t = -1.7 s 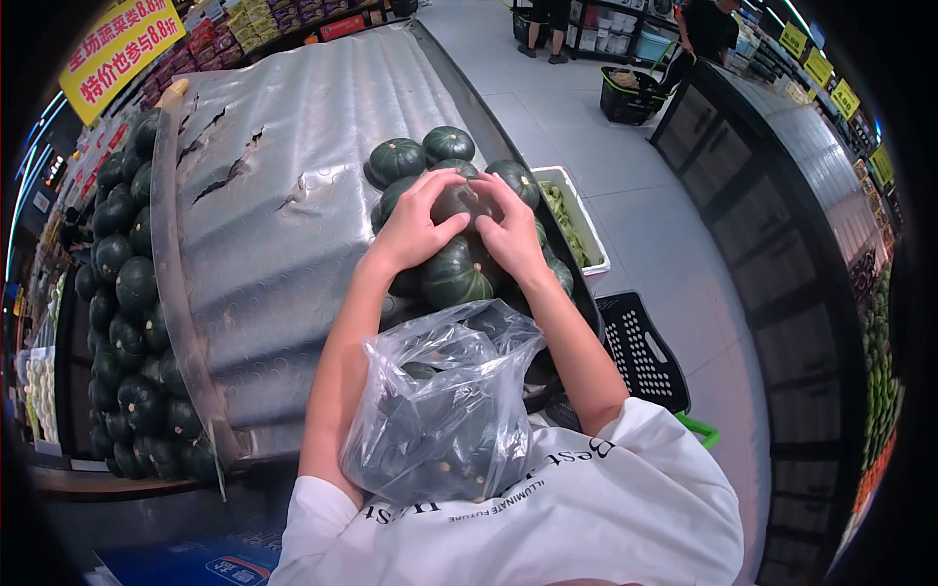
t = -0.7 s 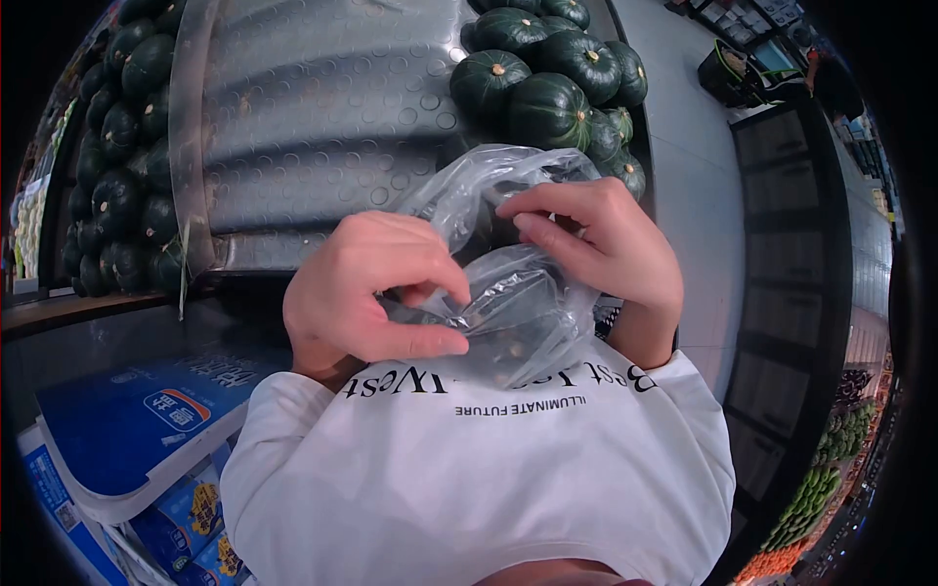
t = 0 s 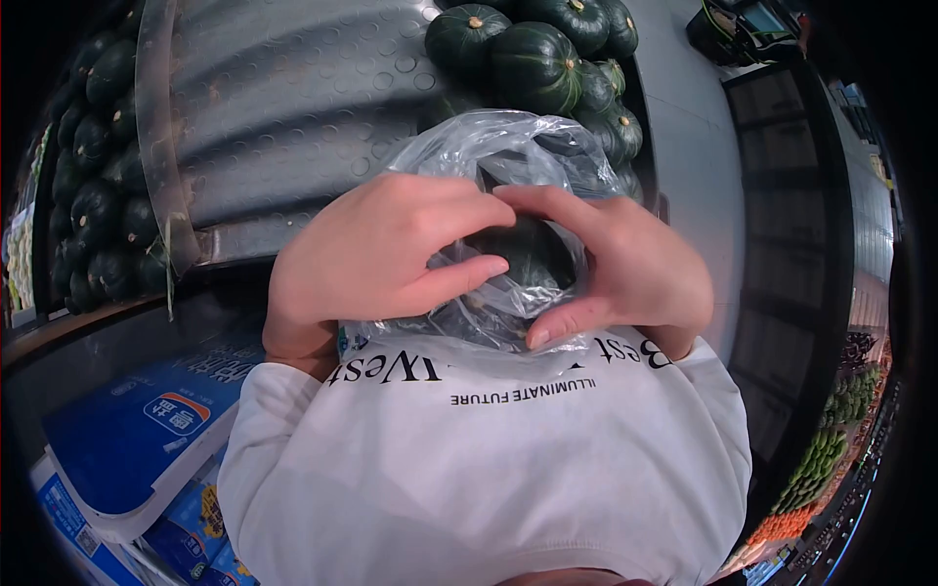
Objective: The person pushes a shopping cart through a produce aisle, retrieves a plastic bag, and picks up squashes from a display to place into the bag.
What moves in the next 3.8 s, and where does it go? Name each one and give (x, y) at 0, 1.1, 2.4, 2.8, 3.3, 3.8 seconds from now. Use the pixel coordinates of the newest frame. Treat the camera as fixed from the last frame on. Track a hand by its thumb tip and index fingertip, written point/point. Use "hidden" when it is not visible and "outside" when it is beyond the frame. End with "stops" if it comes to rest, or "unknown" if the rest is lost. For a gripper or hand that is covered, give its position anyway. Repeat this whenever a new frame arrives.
clear plastic bag of squashes: (491, 220) (494, 216) (475, 294) (467, 284) (460, 265) (457, 257)
dark green squash with yellow blemishes: (516, 267) (527, 295) (536, 211) (524, 141) (441, 60) (430, 78)
left hand: (484, 265)/(504, 222) (453, 333)/(552, 243) (498, 286)/(550, 133) (506, 215)/(480, 51) (354, 22)/(459, 34) (346, 69)/(414, 37)
right hand: (530, 321)/(516, 202) (566, 354)/(529, 234) (559, 291)/(549, 151) (578, 218)/(584, 76) (525, 202)/(563, 32) (504, 132)/(529, 33)

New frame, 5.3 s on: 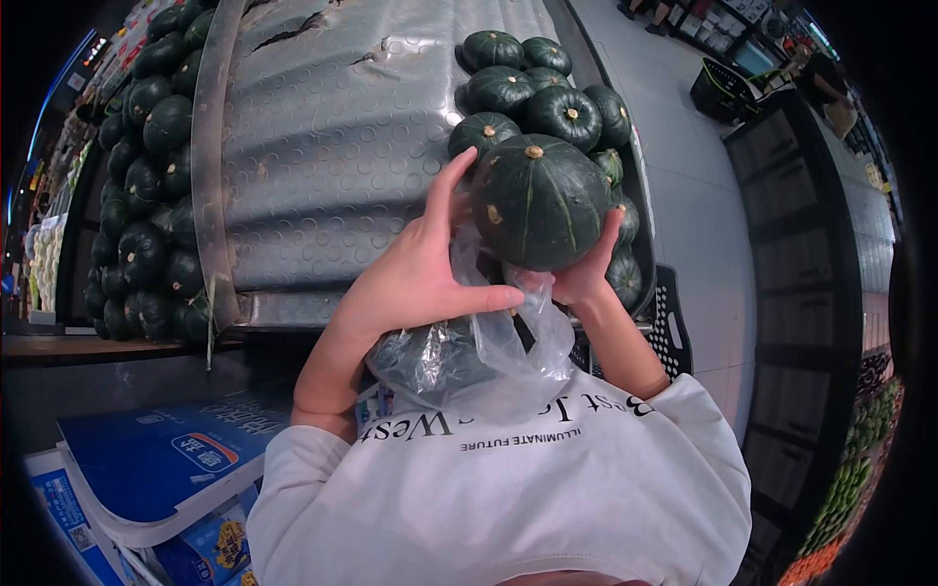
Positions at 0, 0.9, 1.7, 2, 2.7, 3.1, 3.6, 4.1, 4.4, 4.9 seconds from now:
clear plastic bag of squashes: (469, 346) (475, 354) (472, 353) (471, 353) (470, 338) (474, 332) (474, 347) (467, 358) (461, 355) (447, 352)
dark green squash with yellow blemishes: (538, 202) (536, 222) (528, 204) (513, 206) (472, 178) (471, 173) (506, 215) (507, 241) (495, 240) (469, 229)
left hand: (517, 302)/(472, 150) (531, 304)/(503, 153) (526, 294)/(473, 143) (526, 285)/(459, 132) (427, 196)/(438, 156) (379, 165)/(465, 168) (515, 275)/(465, 139) (513, 302)/(458, 136) (499, 269)/(453, 142) (409, 203)/(447, 153)
right hand: (629, 206)/(513, 195) (624, 198)/(518, 184) (580, 256)/(505, 191) (571, 271)/(506, 192) (568, 284)/(516, 181) (556, 290)/(526, 179) (531, 302)/(519, 184) (498, 331)/(551, 174) (479, 311)/(561, 177) (470, 293)/(520, 206)

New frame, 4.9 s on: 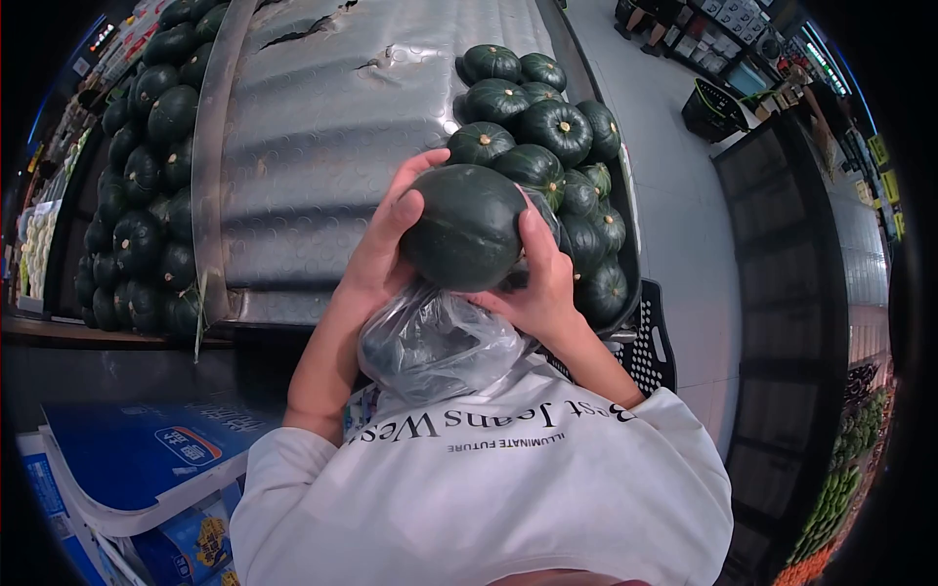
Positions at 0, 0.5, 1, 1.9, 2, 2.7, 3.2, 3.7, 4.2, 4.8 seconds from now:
clear plastic bag of squashes: (440, 344) (434, 344) (438, 314) (423, 310) (423, 308) (427, 308) (434, 315) (436, 318) (433, 310) (440, 346)
dark green squash with yellow blemishes: (465, 227) (457, 223) (378, 146) (386, 156) (386, 155) (392, 151) (399, 157) stops
left hand: (413, 195)/(447, 155) (395, 196)/(438, 149) (407, 165)/(322, 124) (412, 172)/(342, 131) (413, 170)/(343, 129) (413, 168)/(358, 123) (424, 185)/(364, 138) (416, 182)/(360, 137) (355, 192)/(348, 171) (475, 296)/(493, 268)
right hand: (462, 291)/(513, 206) (462, 289)/(517, 191) (403, 209)/(433, 112) (401, 207)/(436, 137) (400, 206)/(435, 136) (410, 202)/(436, 130) (425, 211)/(421, 137) unknown

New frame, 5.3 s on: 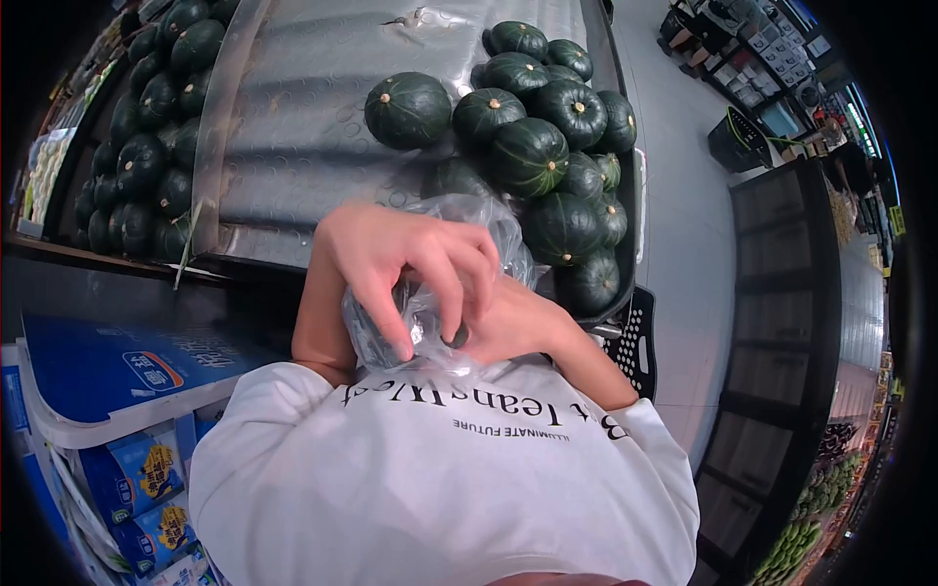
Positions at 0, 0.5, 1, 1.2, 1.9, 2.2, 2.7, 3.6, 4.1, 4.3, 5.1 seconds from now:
clear plastic bag of squashes: (435, 293) (416, 292) (425, 288) (428, 285) (427, 289) (426, 300) (415, 298) stops
dark green ribbed squash: hidden (417, 315) (447, 250) (443, 241) (486, 206) (478, 217) (464, 218) (471, 217) (476, 222) (475, 223) (459, 220)
left hand: (406, 353)/(444, 336) (370, 318)/(410, 296) (434, 240)/(403, 232) (420, 205)/(385, 222) (471, 268)/(423, 164) (473, 284)/(452, 161) (465, 286)/(431, 163) (431, 233)/(449, 163) (424, 235)/(455, 167) (422, 237)/(455, 168) (425, 227)/(445, 155)
right hand: (439, 351)/(420, 298) (401, 356)/(405, 310) (417, 316)/(449, 202) (415, 305)/(457, 192) (474, 248)/(525, 166) (467, 267)/(522, 166) (453, 282)/(526, 163) (458, 288)/(523, 176) (465, 288)/(527, 177) (463, 290)/(526, 180) (463, 271)/(512, 175)

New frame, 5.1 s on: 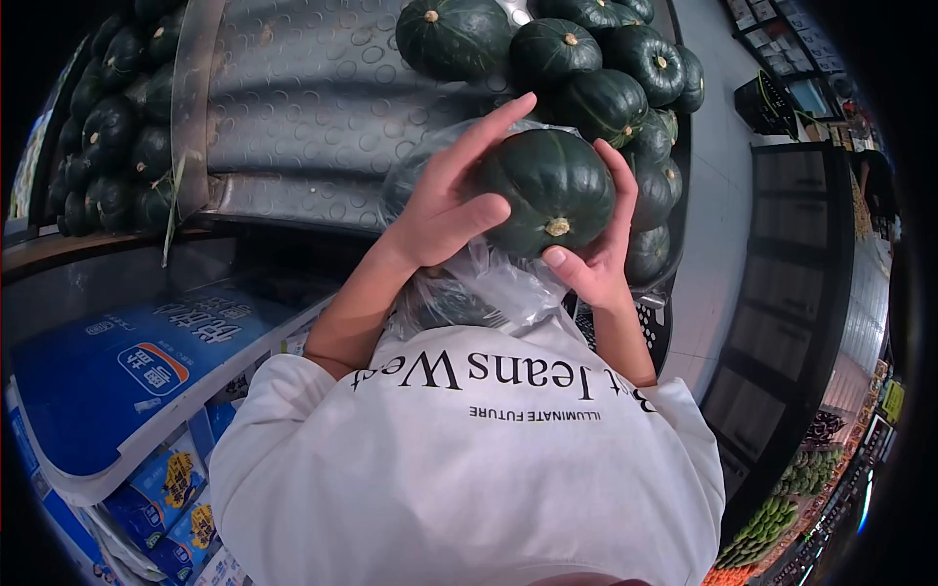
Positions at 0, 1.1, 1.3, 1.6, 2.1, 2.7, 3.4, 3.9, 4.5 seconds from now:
dark green ribbed squash: (544, 193) (572, 207) (572, 206) (543, 209) (534, 216) (533, 220) (545, 203) (542, 200) (537, 216)
left hand: (512, 209)/(525, 101) (539, 287)/(560, 141) (541, 283)/(557, 142) (522, 269)/(539, 142) (494, 255)/(540, 156) (492, 232)/(537, 152) (543, 252)/(540, 142) (540, 257)/(531, 144) (533, 267)/(529, 159)
right hand: (541, 256)/(604, 139) (543, 286)/(627, 145) (542, 281)/(627, 148) (514, 269)/(600, 164) (510, 270)/(589, 177) (506, 262)/(592, 185) (528, 262)/(617, 176) (529, 251)/(607, 173) (517, 252)/(607, 210)

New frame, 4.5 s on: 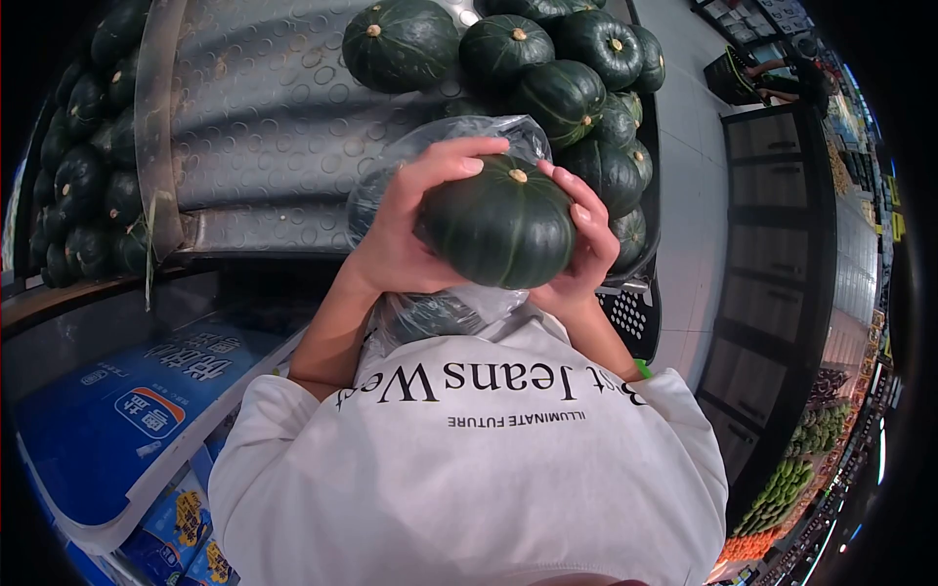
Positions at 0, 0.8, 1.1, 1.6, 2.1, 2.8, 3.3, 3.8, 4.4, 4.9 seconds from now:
dark green ribbed squash: (498, 221) (488, 228) (490, 235) (487, 233) (477, 200) (491, 193) (486, 186) (480, 187) stops
left hand: (502, 272)/(481, 165) (493, 275)/(475, 163) (491, 283)/(474, 158) (490, 285)/(479, 160) (480, 264)/(454, 143) (454, 226)/(465, 117) (462, 216)/(458, 109) (465, 225)/(453, 113) (464, 230)/(453, 123) (453, 225)/(444, 123)
right hand: (485, 259)/(569, 205) (472, 251)/(547, 178) (475, 250)/(545, 182) (474, 265)/(540, 177) (471, 275)/(521, 172) (486, 291)/(525, 180) (475, 275)/(521, 175) (470, 273)/(515, 175) (468, 276)/(512, 179) (468, 264)/(520, 162)

